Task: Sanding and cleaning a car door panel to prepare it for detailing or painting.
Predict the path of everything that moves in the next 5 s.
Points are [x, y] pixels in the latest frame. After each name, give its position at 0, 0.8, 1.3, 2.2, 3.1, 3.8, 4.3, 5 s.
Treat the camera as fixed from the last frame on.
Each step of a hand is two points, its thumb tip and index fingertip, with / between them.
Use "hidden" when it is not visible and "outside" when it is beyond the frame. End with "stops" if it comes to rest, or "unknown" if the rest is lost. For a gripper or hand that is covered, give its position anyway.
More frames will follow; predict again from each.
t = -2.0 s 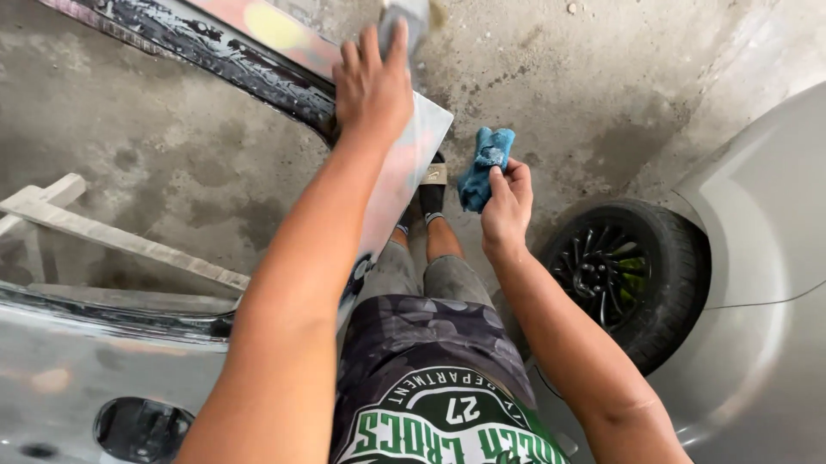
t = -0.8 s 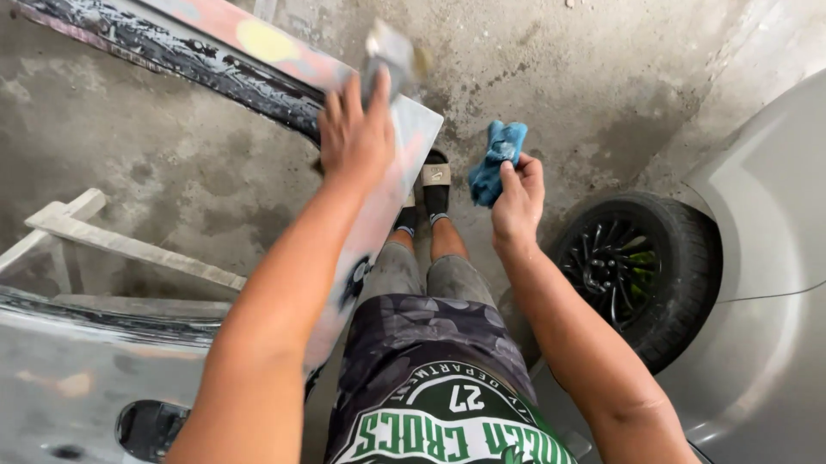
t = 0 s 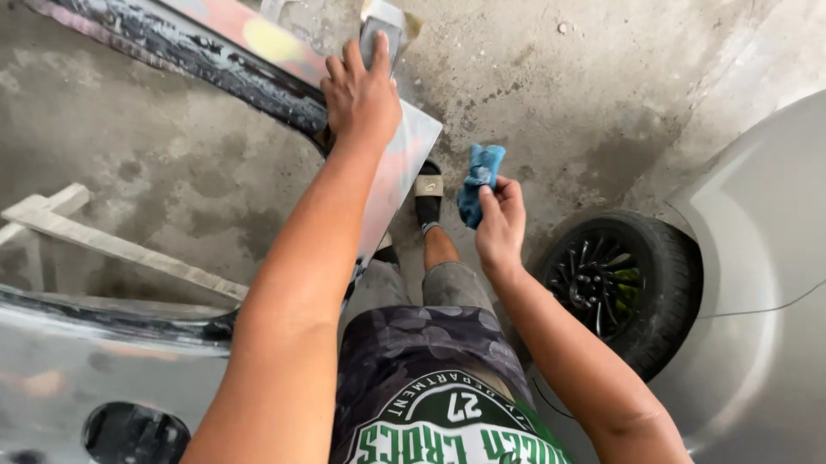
grey sanding block with sandpaper: [379, 45] [283, 254] [303, 251] [293, 235] [292, 311] [289, 292] [237, 341] [232, 411]
blue cloth: [479, 182] [353, 256] [344, 49] [414, 96] [455, 198] [370, 95] [366, 190] [290, 345]
left hand: [388, 87]/[381, 39] [310, 272]/[276, 243] [319, 272]/[296, 241] [317, 258]/[286, 229] [308, 327]/[285, 303] [305, 315]/[281, 289] [266, 355]/[227, 339] [260, 419]/[223, 411]
right hand: [485, 184]/[484, 178] [355, 302]/[342, 273] [347, 90]/[336, 35] [384, 167]/[403, 114] [471, 191]/[468, 168] [364, 118]/[371, 56] [336, 236]/[344, 188] [290, 403]/[270, 381]

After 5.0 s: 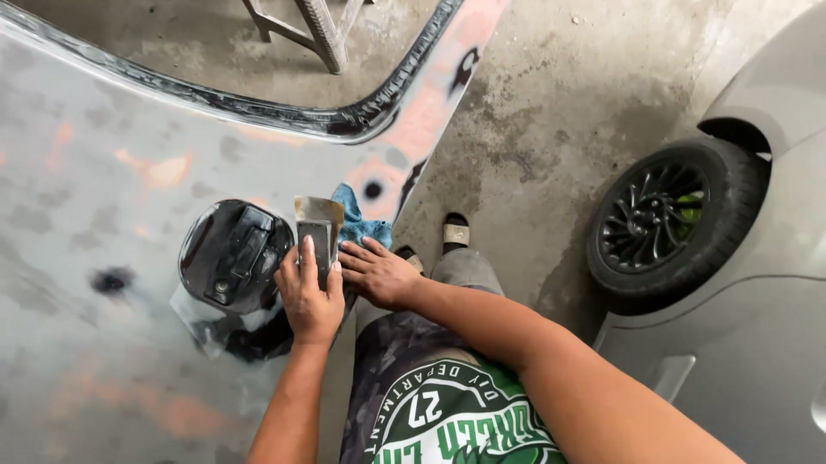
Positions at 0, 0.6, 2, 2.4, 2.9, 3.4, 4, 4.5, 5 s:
grey sanding block with sandpaper: [315, 247] [358, 214] [400, 101] [400, 118] [397, 112] [399, 111] [403, 115] [404, 125] [404, 135]
blue cloth: [360, 224] [517, 159] [398, 124] [397, 154] [396, 150] [400, 147] [376, 172] [368, 189] [325, 250]
left hand: [337, 268]/[309, 240] [366, 238]/[352, 204] [416, 159]/[398, 129] [382, 158]/[371, 141] [383, 155]/[370, 140] [382, 156]/[373, 137] [367, 194]/[363, 184] [361, 212]/[359, 207] [328, 267]/[325, 258]
right hand: [357, 290]/[337, 267] [528, 158]/[519, 144] [413, 128]/[406, 109] [430, 142]/[418, 104] [440, 15]/outside [435, 33]/outside [431, 82]/[457, 47] [421, 128]/[444, 97] [402, 124]/[464, 71]

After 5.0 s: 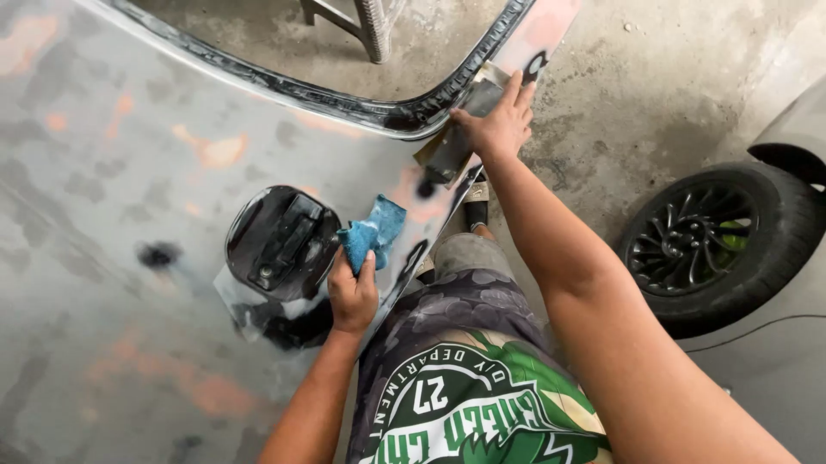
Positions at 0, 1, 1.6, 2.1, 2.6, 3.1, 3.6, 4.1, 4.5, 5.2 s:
grey sanding block with sandpaper: [461, 129] [486, 84] outside [491, 22] outside outside [505, 1] outside outside outside
blue cloth: [370, 235] [398, 211] [455, 91] [454, 87] [457, 87] [464, 84] [464, 79] [465, 80] [468, 76] [471, 85]
left hand: [372, 252]/[368, 243] [407, 216]/[404, 211] [467, 113]/[460, 89] [462, 104]/[462, 80] [466, 104]/[464, 81] [471, 102]/[466, 78] [475, 101]/[466, 75] [476, 97]/[467, 61] [477, 94]/[470, 61] [475, 101]/[468, 62]
right hand: [451, 118]/[520, 71] [469, 143]/[479, 94] [509, 37]/[515, 2] [489, 100]/[484, 63] outside [528, 24]/[532, 2] [504, 78]/[502, 45] unknown

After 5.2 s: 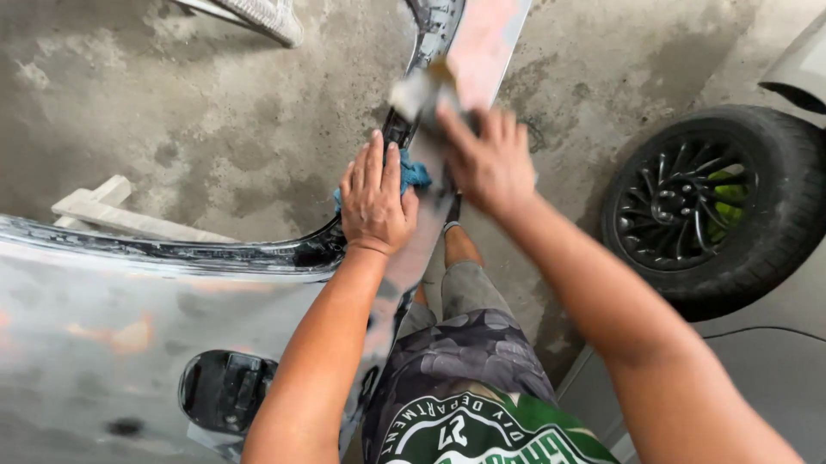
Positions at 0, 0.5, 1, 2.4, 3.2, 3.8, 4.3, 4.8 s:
grey sanding block with sandpaper: [436, 103] [427, 97] hidden hidden hidden hidden [416, 123] [447, 30]
left hand: [408, 190]/[392, 143] [408, 188]/[389, 139] [409, 185]/[391, 137] [405, 202]/[394, 155] [391, 195]/[374, 152] [393, 195]/[377, 145] [389, 188]/[366, 137] [388, 190]/[364, 142]
right hand: [449, 154]/[440, 110] [444, 153]/[435, 105] outside [466, 28]/[474, 4] unknown

